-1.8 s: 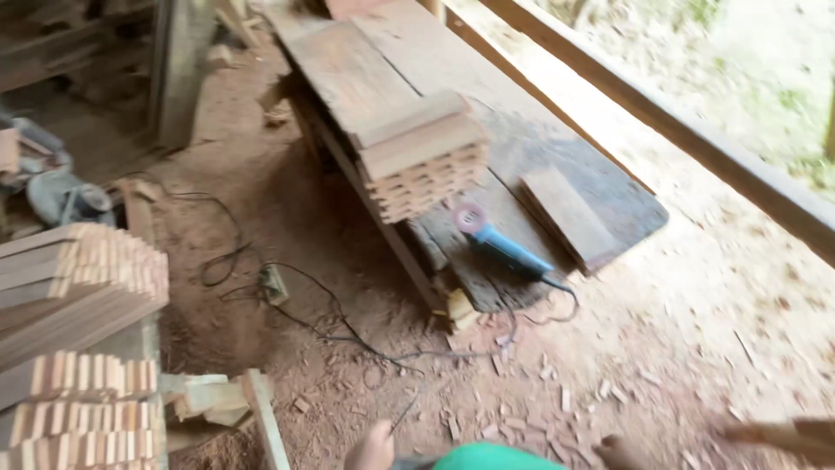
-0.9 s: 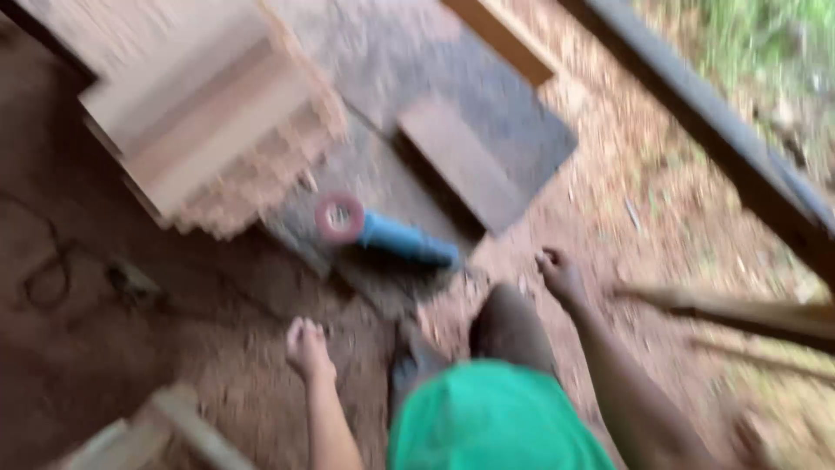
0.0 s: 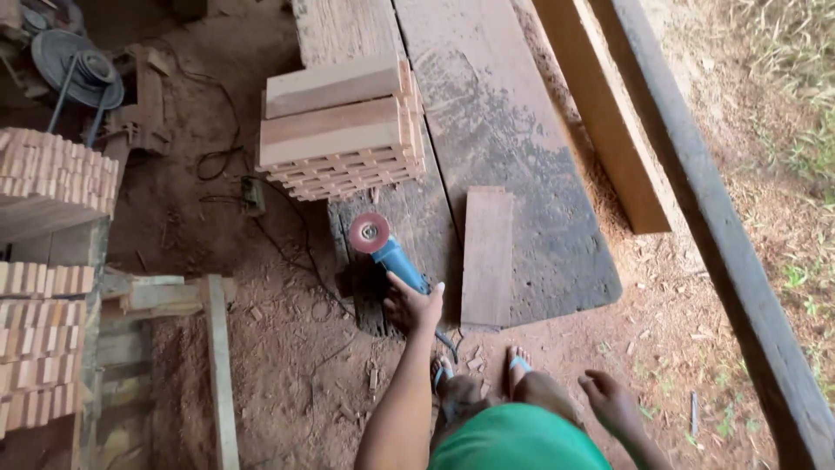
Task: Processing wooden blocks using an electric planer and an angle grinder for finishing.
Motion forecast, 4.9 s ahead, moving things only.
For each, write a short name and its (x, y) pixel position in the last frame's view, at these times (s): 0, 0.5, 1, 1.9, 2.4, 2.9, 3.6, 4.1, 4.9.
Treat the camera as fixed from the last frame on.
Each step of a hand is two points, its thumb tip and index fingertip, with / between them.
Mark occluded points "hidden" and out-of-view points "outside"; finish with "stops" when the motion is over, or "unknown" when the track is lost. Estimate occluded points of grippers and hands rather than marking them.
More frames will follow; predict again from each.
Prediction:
blue angle grinder: (398, 266) (425, 292) (607, 282) (632, 271) (661, 261) (598, 277) (581, 284) (533, 304) (541, 283)
slotted wooden block: (487, 257) (487, 257) (487, 257) (487, 257) (497, 263) (476, 285) (488, 281) stops
left hand: (437, 286)/(387, 271) (439, 326)/(435, 318) (546, 389)/(526, 310) (595, 375)/(608, 332) (512, 327)/(474, 292) (448, 342)/(422, 290) (450, 330)/(433, 294) (447, 332)/(427, 294) (445, 335)/(426, 298)
right hand: (583, 380)/(585, 375) (547, 368)/(553, 339) (595, 312)/(567, 281) (631, 272)/(595, 236) (654, 261)/(635, 248) (555, 298)/(581, 277) (527, 301)/(553, 281) (493, 327)/(507, 301) (499, 303)/(519, 276)

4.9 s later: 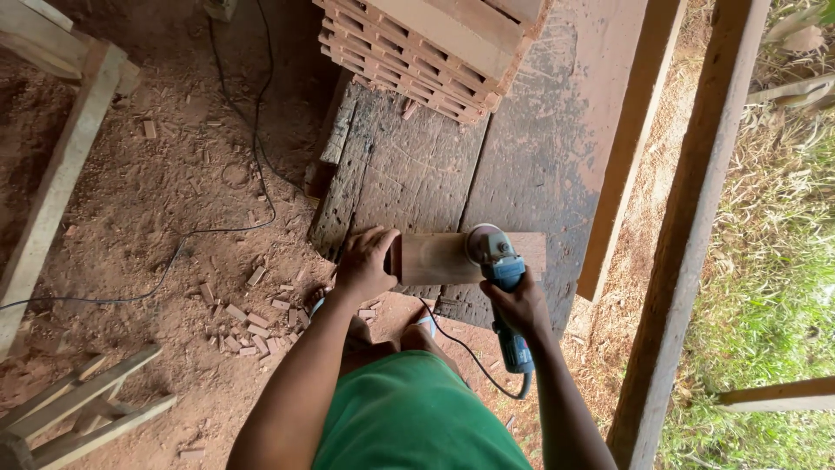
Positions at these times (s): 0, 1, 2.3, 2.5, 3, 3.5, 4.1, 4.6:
blue angle grinder: (502, 289) (563, 310) (436, 311) (428, 311) (494, 309) (435, 299) (469, 302) (542, 317)
slotted wooden block: (465, 257) (464, 257) (448, 259) (451, 258) (459, 262) (454, 268) stops
left hand: (389, 278)/(396, 233) (385, 280)/(389, 229) (385, 282)/(387, 231) (388, 281)/(388, 229) (391, 288)/(386, 238) (388, 288)/(385, 239) (387, 286)/(386, 241) (394, 295)/(384, 235)
right hand: (475, 286)/(502, 273) (534, 296)/(558, 300) (406, 316)/(437, 298) (397, 319)/(427, 296) (455, 306)/(488, 302) (403, 305)/(435, 282) (431, 306)/(464, 292) (528, 304)/(539, 301)

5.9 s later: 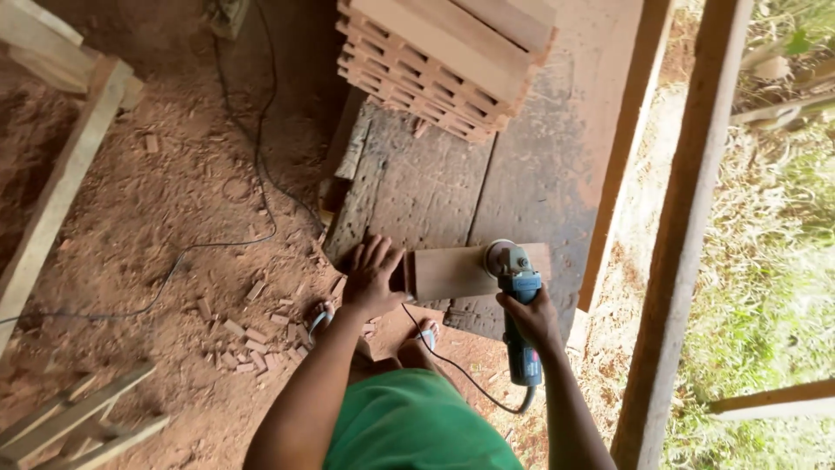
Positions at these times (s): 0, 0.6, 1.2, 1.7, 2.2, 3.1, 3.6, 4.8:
blue angle grinder: (519, 303) (582, 318) (545, 324) (511, 326) (473, 328) (534, 317) (466, 311) (573, 310)
slotted wooden block: (472, 270) (476, 270) (479, 265) (492, 262) (496, 261) (487, 269) (492, 271) (476, 268)
left hand: (406, 298)/(402, 251) (405, 297)/(402, 251) (411, 292)/(412, 241) (416, 289)/(423, 239) (414, 287)/(424, 237) (409, 293)/(417, 244) (418, 293)/(416, 232) (403, 292)/(412, 245)
right hand: (486, 297)/(511, 291) (557, 296)/(576, 306) (517, 316)/(542, 311) (487, 325)/(516, 312) (455, 331)/(482, 304) (503, 307)/(530, 305) (448, 318)/(471, 292) (551, 297)/(571, 296)

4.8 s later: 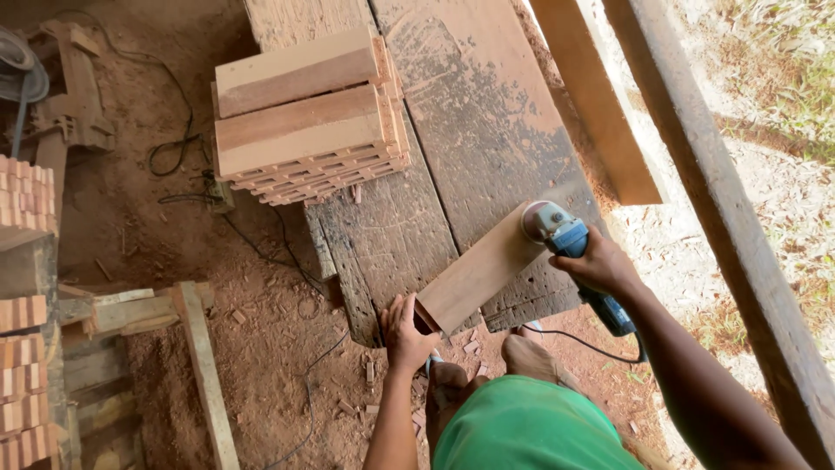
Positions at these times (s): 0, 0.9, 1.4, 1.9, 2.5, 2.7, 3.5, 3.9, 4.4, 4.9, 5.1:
blue angle grinder: (577, 256) (557, 295) (511, 325) (546, 290) (596, 258) (574, 267) (494, 314) (533, 285) (574, 252) (517, 280) (490, 301)
slotted wooden block: (480, 270) (476, 274) (477, 274) (477, 274) (479, 273) (469, 278) (473, 276) (475, 278) (472, 281) (467, 287) (466, 287)
left hand: (436, 335)/(414, 294) (448, 339)/(425, 292) (447, 338)/(426, 292) (448, 338)/(426, 293) (454, 341)/(426, 292) (452, 354)/(399, 308) (443, 350)/(407, 312) (447, 349)/(409, 313) (444, 351)/(400, 312) (430, 352)/(402, 317) (429, 352)/(400, 318)
right hand: (543, 263)/(571, 239) (526, 305)/(553, 270) (495, 344)/(509, 302) (523, 304)/(541, 267) (559, 261)/(592, 237) (539, 276)/(566, 251) (481, 335)/(488, 293) (507, 305)/(523, 264) (541, 258)/(569, 241) (493, 298)/(512, 271) (470, 323)/(482, 286)

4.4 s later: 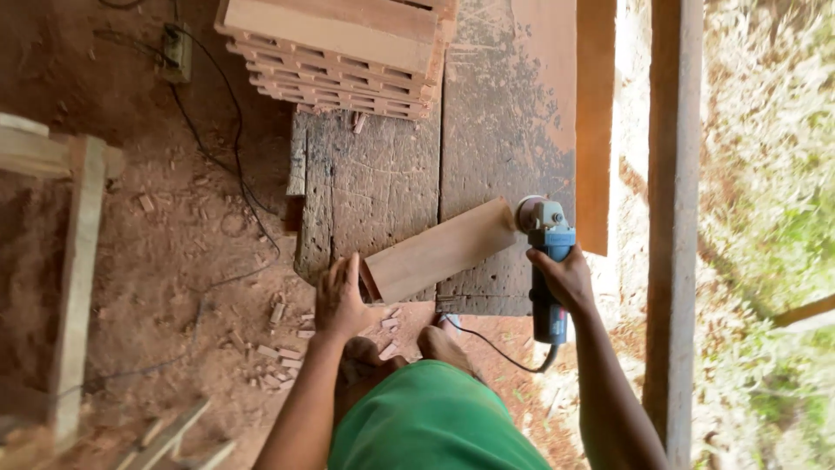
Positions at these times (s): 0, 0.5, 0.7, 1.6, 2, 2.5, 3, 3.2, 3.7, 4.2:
blue angle grinder: (548, 261) (487, 266) (453, 276) (471, 270) (548, 251) (574, 341) (580, 358) (566, 343) (538, 294) (503, 285)
slotted wooden block: (438, 252) (432, 257) (430, 255) (432, 255) (435, 254) (442, 242) (435, 244) (440, 244) (450, 264) (454, 261)
left hand: (384, 309)/(355, 255) (368, 305)/(354, 261) (367, 305)/(352, 260) (373, 306)/(352, 262) (376, 307)/(354, 265) (397, 296)/(383, 241) (428, 283)/(438, 229) (412, 272)/(420, 201) (402, 317)/(382, 256) (402, 314)/(384, 256)
right hand: (517, 254)/(546, 250) (458, 274)/(484, 256) (426, 289)/(450, 260) (443, 278)/(467, 253) (511, 239)/(540, 237) (559, 335)/(574, 329) (559, 352)/(577, 343) (545, 340)/(564, 321) (502, 292)/(537, 272) (473, 289)/(500, 263)

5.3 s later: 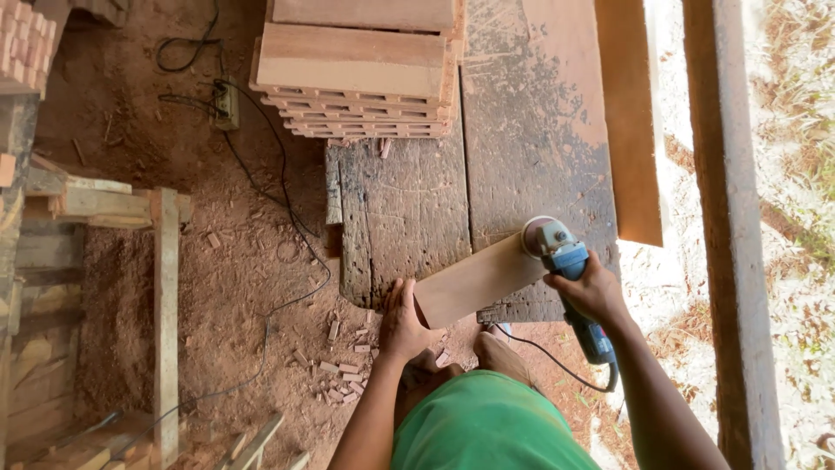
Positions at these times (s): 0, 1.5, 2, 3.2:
blue angle grinder: (570, 278) (617, 334) (597, 288) (451, 324)
slotted wooden block: (480, 281) (481, 239) (466, 262) (471, 262)
left hand: (441, 334)/(412, 282) (436, 286)/(431, 267) (418, 304)/(403, 278) (414, 302)/(409, 282)
right hand: (536, 281)/(567, 260) (592, 333)/(614, 316) (552, 289)/(589, 265) (423, 343)/(445, 295)

